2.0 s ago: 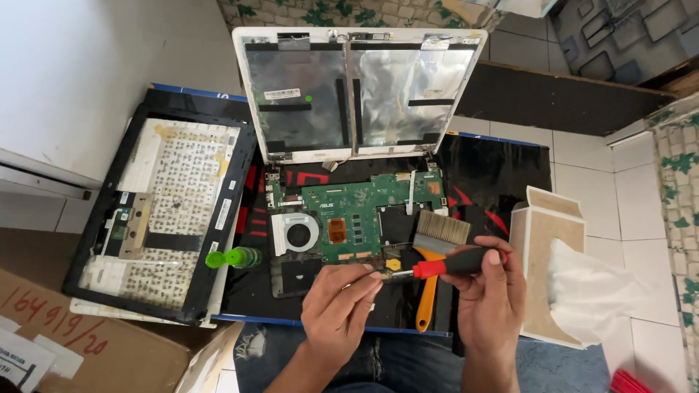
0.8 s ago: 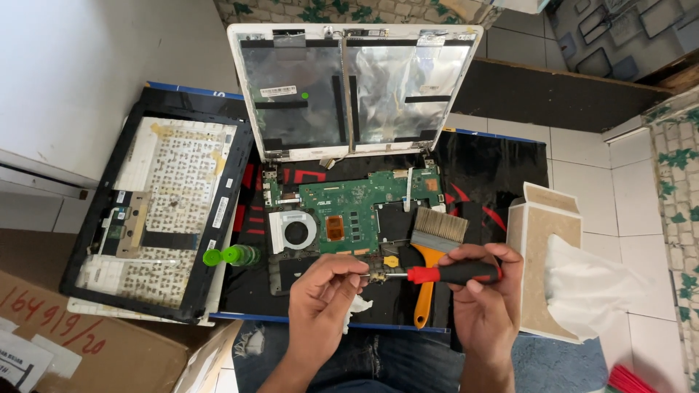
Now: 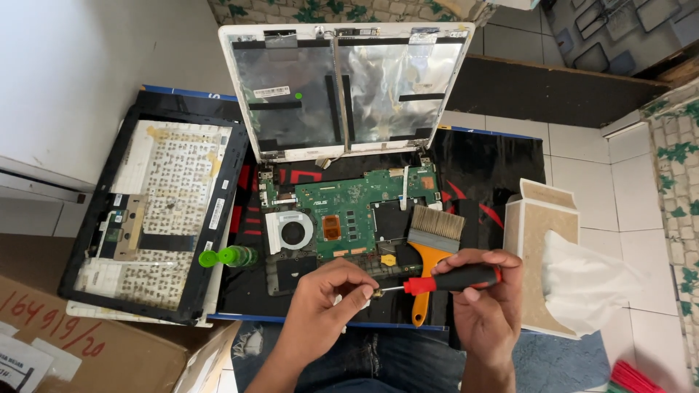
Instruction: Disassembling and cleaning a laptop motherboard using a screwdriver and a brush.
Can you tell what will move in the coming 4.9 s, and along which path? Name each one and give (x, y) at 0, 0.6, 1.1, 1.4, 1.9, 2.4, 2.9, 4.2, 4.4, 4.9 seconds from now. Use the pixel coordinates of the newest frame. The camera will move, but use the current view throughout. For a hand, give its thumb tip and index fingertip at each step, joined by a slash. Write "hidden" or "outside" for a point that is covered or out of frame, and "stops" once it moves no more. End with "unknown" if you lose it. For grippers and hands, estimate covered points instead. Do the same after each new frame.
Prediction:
red and black screwdriver: (439, 282) (438, 280) (437, 279) (435, 281) (435, 281) (437, 277) (435, 276) (427, 279) (426, 276) (432, 293)
left hand: (371, 292)/(375, 292) (360, 293)/(371, 286) (366, 298)/(368, 295) (361, 293)/(365, 286) (358, 294)/(364, 291) (355, 296)/(364, 289) (362, 296)/(362, 290) (324, 285)/(324, 279) (334, 294)/(334, 285) (333, 292)/(321, 280)
right hand: (468, 292)/(486, 255) (470, 282)/(485, 255) (467, 278)/(483, 255) (464, 282)/(482, 258) (465, 281)/(483, 258) (471, 271)/(481, 254) (470, 268)/(477, 253) (470, 273)/(469, 259) (454, 282)/(468, 258) (461, 300)/(484, 276)

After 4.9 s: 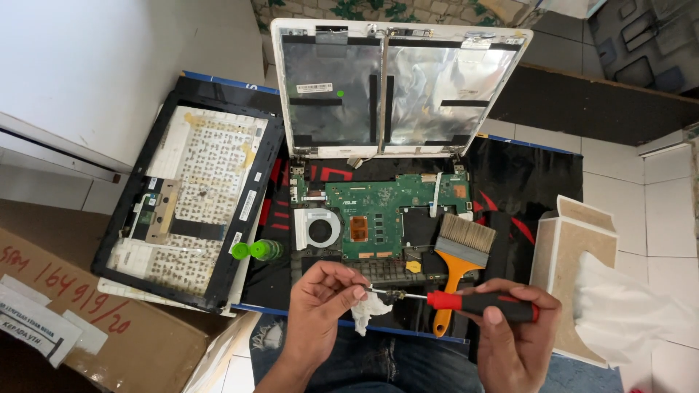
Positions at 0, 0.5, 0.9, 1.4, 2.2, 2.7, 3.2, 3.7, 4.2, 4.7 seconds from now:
red and black screwdriver: (463, 303) (465, 304) (461, 290) (475, 227) (391, 167) (368, 160) (358, 161) (326, 160) stops
left hand: (361, 293)/(350, 279) (363, 295)/(354, 284) (367, 299)/(354, 272) (343, 226)/(328, 192) (352, 228)/(331, 195) stops
right hand: (494, 314)/(519, 292) (496, 313)/(521, 293) (494, 290)/(505, 276) (508, 228)/(531, 216) (395, 170)/(426, 145) (369, 162)/(390, 134) (360, 166)/(376, 136) (338, 176)/(321, 153) (318, 160)/(331, 134) (321, 160)/(338, 137)

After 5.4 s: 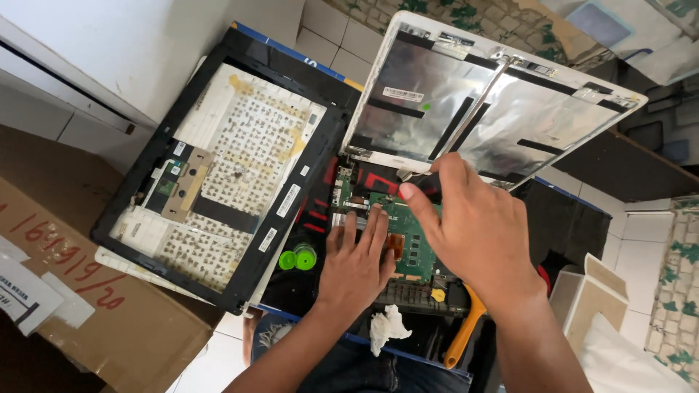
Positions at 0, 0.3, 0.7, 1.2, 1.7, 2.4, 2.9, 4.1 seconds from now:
red and black screwdriver: (421, 187) (419, 193) (414, 192) (406, 191) (404, 191) (413, 187) (412, 189) (398, 191)
right hand: (409, 185)/(448, 174) (421, 204)/(421, 157) (400, 176)/(446, 187) (397, 175)/(424, 180) (404, 178)/(421, 179) (405, 185)/(432, 169) (402, 183)/(426, 178) (404, 190)/(397, 146)

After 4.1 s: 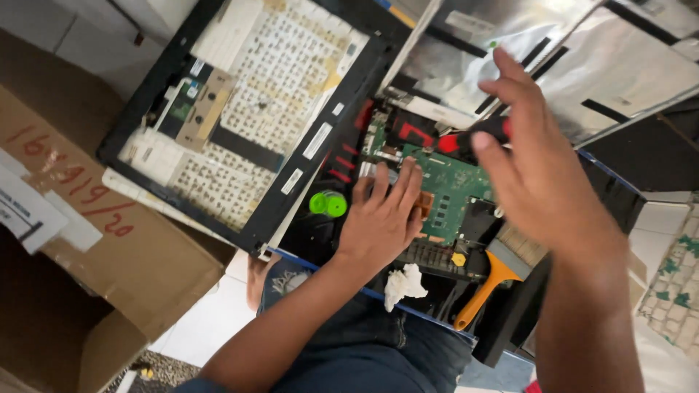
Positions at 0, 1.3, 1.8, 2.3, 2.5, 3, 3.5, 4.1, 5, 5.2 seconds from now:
red and black screwdriver: (470, 139) (458, 141) (463, 150) (486, 142) (492, 145) (473, 153) (473, 154) (472, 150) (470, 144) (476, 147)
left hand: (415, 206)/(413, 164) (417, 207)/(415, 164) (420, 210)/(420, 166) (437, 196)/(446, 147) (444, 165)/(466, 132) (413, 217)/(422, 179) (416, 217)/(420, 177) (417, 217)/(418, 176) (415, 213)/(423, 174) (416, 213)/(424, 174)
right hand: (477, 139)/(482, 83) (463, 120)/(472, 95) (453, 170)/(462, 140) (463, 128)/(494, 142) (477, 149)/(478, 110) (459, 149)/(510, 133) (475, 165)/(483, 134) (466, 160)/(478, 134) (467, 124)/(500, 130) (476, 152)/(479, 110)

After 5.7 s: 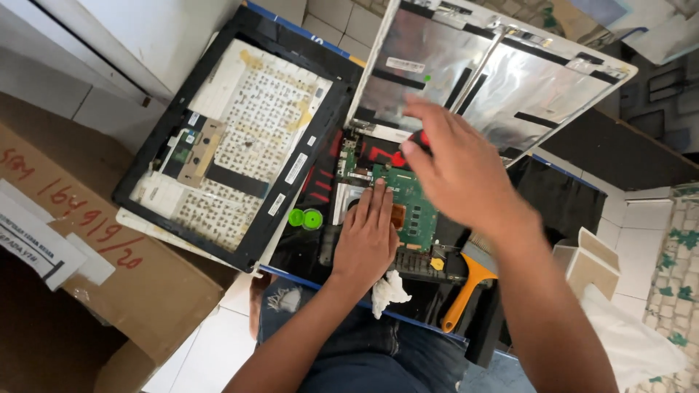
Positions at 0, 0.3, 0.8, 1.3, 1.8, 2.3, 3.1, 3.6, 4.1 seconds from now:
red and black screwdriver: (416, 145) (411, 156) (408, 156) (401, 152) (396, 154) (416, 153) (399, 156) stops
left hand: (392, 222)/(391, 188) (391, 224)/(391, 189) (390, 225)/(392, 190) (393, 234)/(384, 194) (389, 228)/(377, 193) (384, 221)/(375, 190) (393, 233)/(382, 194) stops
right hand: (409, 148)/(408, 111) (405, 151)/(411, 143) (406, 159)/(419, 141) (407, 157)/(400, 126) (413, 157)/(396, 112) (445, 152)/(438, 111) (413, 148)/(410, 139) (406, 155)/(409, 141) (415, 161)/(406, 131)

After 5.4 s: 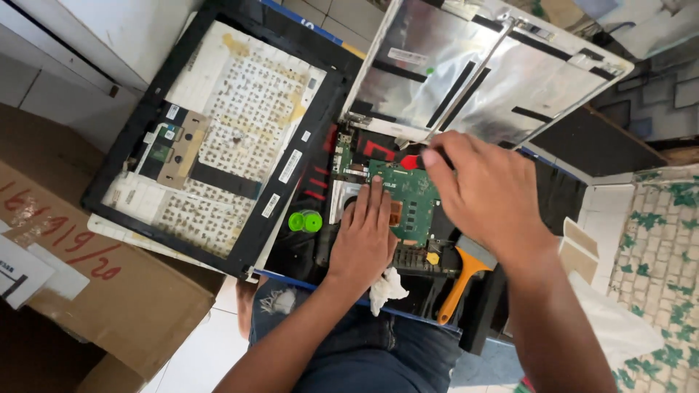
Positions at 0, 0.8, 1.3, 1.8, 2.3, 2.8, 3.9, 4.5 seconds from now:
red and black screwdriver: (423, 159) (408, 157) (404, 155) (407, 155) (413, 156) (411, 161) stops
right hand: (433, 153)/(440, 146) (408, 161)/(395, 133) (406, 159)/(394, 121) (408, 156)/(406, 138) (414, 158)/(406, 111) (404, 162)/(400, 152) (414, 157)/(402, 149) (398, 155)/(421, 142)

